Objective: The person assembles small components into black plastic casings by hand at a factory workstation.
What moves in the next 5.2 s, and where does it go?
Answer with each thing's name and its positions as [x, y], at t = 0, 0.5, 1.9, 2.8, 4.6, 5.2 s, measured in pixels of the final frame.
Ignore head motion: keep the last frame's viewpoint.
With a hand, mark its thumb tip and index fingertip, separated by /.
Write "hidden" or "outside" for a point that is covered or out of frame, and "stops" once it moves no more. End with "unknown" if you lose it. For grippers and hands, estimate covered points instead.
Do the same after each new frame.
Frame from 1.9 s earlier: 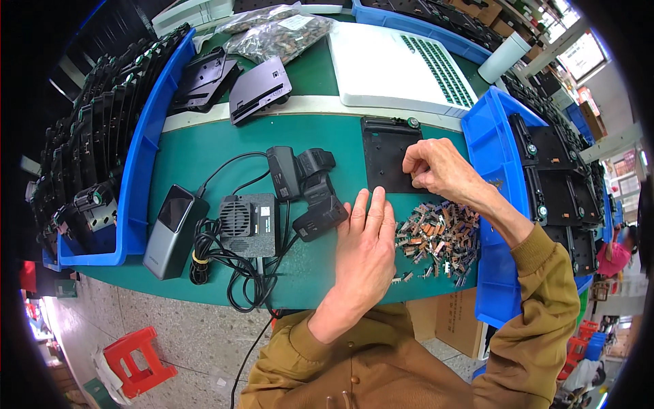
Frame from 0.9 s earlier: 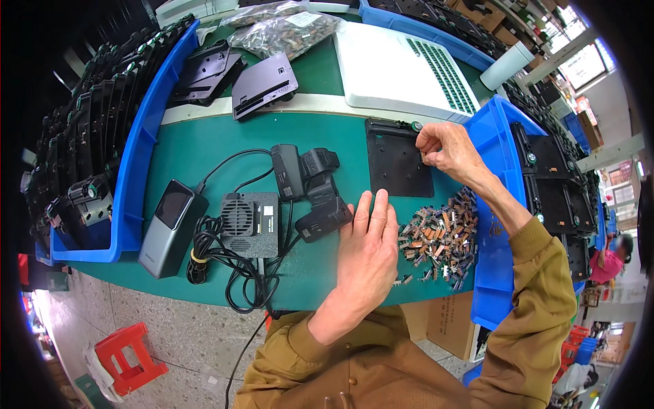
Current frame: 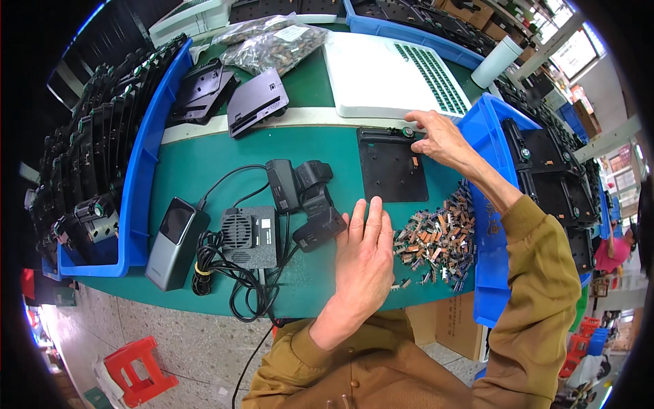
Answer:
black plastic casing: [392, 167] [396, 164] [587, 250] [574, 247] [578, 254] [578, 254]
small copper-colored slide switch: [415, 162] [415, 162] [589, 268] [580, 266] stops
left hand: [377, 252]/[382, 215] [372, 251]/[383, 204] [359, 238]/[362, 192] [357, 240]/[364, 195] [345, 230]/[353, 194] [349, 235]/[356, 203]
right hand: [416, 145]/[409, 117] [412, 141]/[409, 130] [602, 272]/[606, 268] [590, 267]/[596, 263] [557, 297]/[559, 296] [555, 303]/[558, 298]

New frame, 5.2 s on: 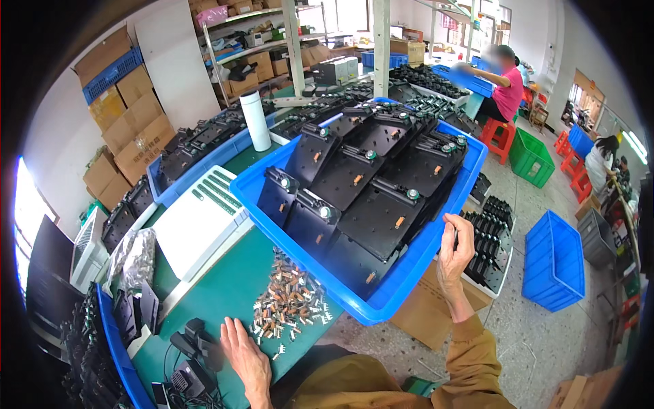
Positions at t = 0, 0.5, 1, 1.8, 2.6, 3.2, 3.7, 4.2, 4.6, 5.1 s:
right hand: [449, 225]/[448, 217] [456, 234]/[453, 222] [446, 235]/[449, 223] [434, 236]/[446, 221] [429, 237]/[444, 222] [443, 234]/[444, 225] [442, 236]/[440, 226] [445, 239]/[439, 225] stops

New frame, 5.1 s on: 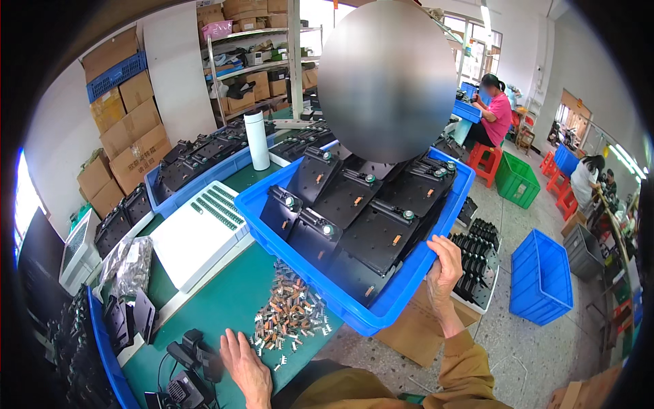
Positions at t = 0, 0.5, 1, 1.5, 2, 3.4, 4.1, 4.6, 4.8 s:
black plastic casing: [144, 315] [144, 315] [144, 315] [143, 318] [146, 301] [221, 308] stops
small round green component: hidden hidden hidden hidden hidden hidden [206, 199] [214, 274] [223, 274]
left hand: [248, 355]/[238, 337] [262, 354]/[246, 331] [270, 347]/[250, 329] [272, 345]/[251, 328] [269, 348]/[249, 329] [271, 355]/[255, 334] [273, 358]/[258, 337] [268, 355]/[251, 331] unknown
right hand: [440, 254]/[431, 244] [416, 221]/[403, 210] [189, 314]/[180, 308] [168, 306]/[149, 311] [157, 276]/[153, 269] [211, 206]/[208, 207] [209, 201]/[206, 196] [218, 269]/[214, 268] [228, 274]/[223, 271]

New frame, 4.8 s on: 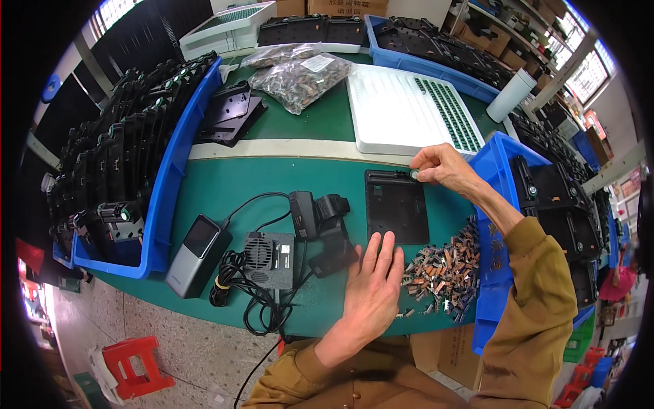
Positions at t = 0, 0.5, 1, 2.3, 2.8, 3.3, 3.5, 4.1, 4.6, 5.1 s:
small copper-colored slide switch: hidden hidden hidden hidden hidden [413, 232] [420, 215] [421, 203] stops
right hand: [417, 178]/[413, 170] [420, 180]/[417, 170] [423, 175]/[417, 171] [420, 251]/[413, 245] [411, 266]/[410, 261] [423, 230]/[413, 227] [425, 218]/[424, 211] [427, 205]/[420, 198] stops

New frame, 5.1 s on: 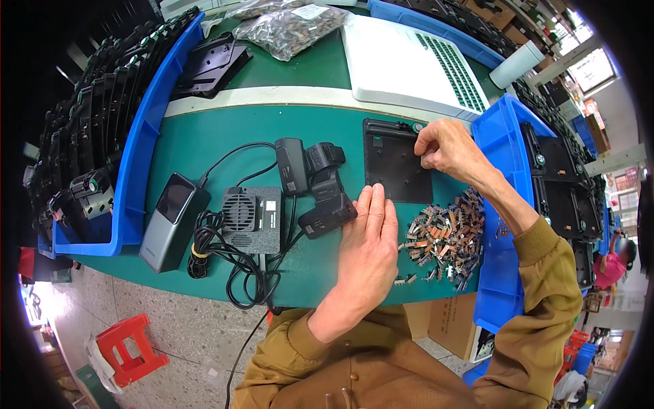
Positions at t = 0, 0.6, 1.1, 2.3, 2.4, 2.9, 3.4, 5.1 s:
black plastic casing: [396, 161] [396, 161] [396, 161] [414, 151] [441, 145] [604, 221] [607, 263] [586, 264]
small copper-colored slide switch: [421, 158] [420, 160] [422, 162] [431, 151] [454, 151] [597, 238] [599, 277] hidden
left hand: [381, 243]/[384, 201] [382, 242]/[385, 203] [382, 243]/[386, 203] [362, 234]/[370, 180] [367, 233]/[372, 180] [358, 228]/[369, 178] [355, 228]/[370, 181] [361, 231]/[376, 196]
right hand: [429, 163]/[424, 152] [429, 164]/[424, 154] [428, 166]/[427, 156] [434, 131]/[437, 124] [460, 135]/[467, 122] [610, 237]/[618, 229] [605, 284]/[608, 283] [589, 278]/[591, 275]

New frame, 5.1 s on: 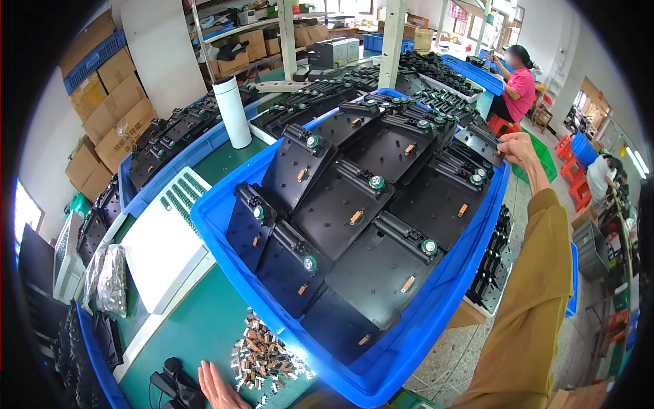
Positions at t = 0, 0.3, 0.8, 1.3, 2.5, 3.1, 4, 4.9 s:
black plastic casing: [478, 145] [471, 145] [471, 148] [472, 143] [473, 140] [471, 140] [472, 138] [468, 135]

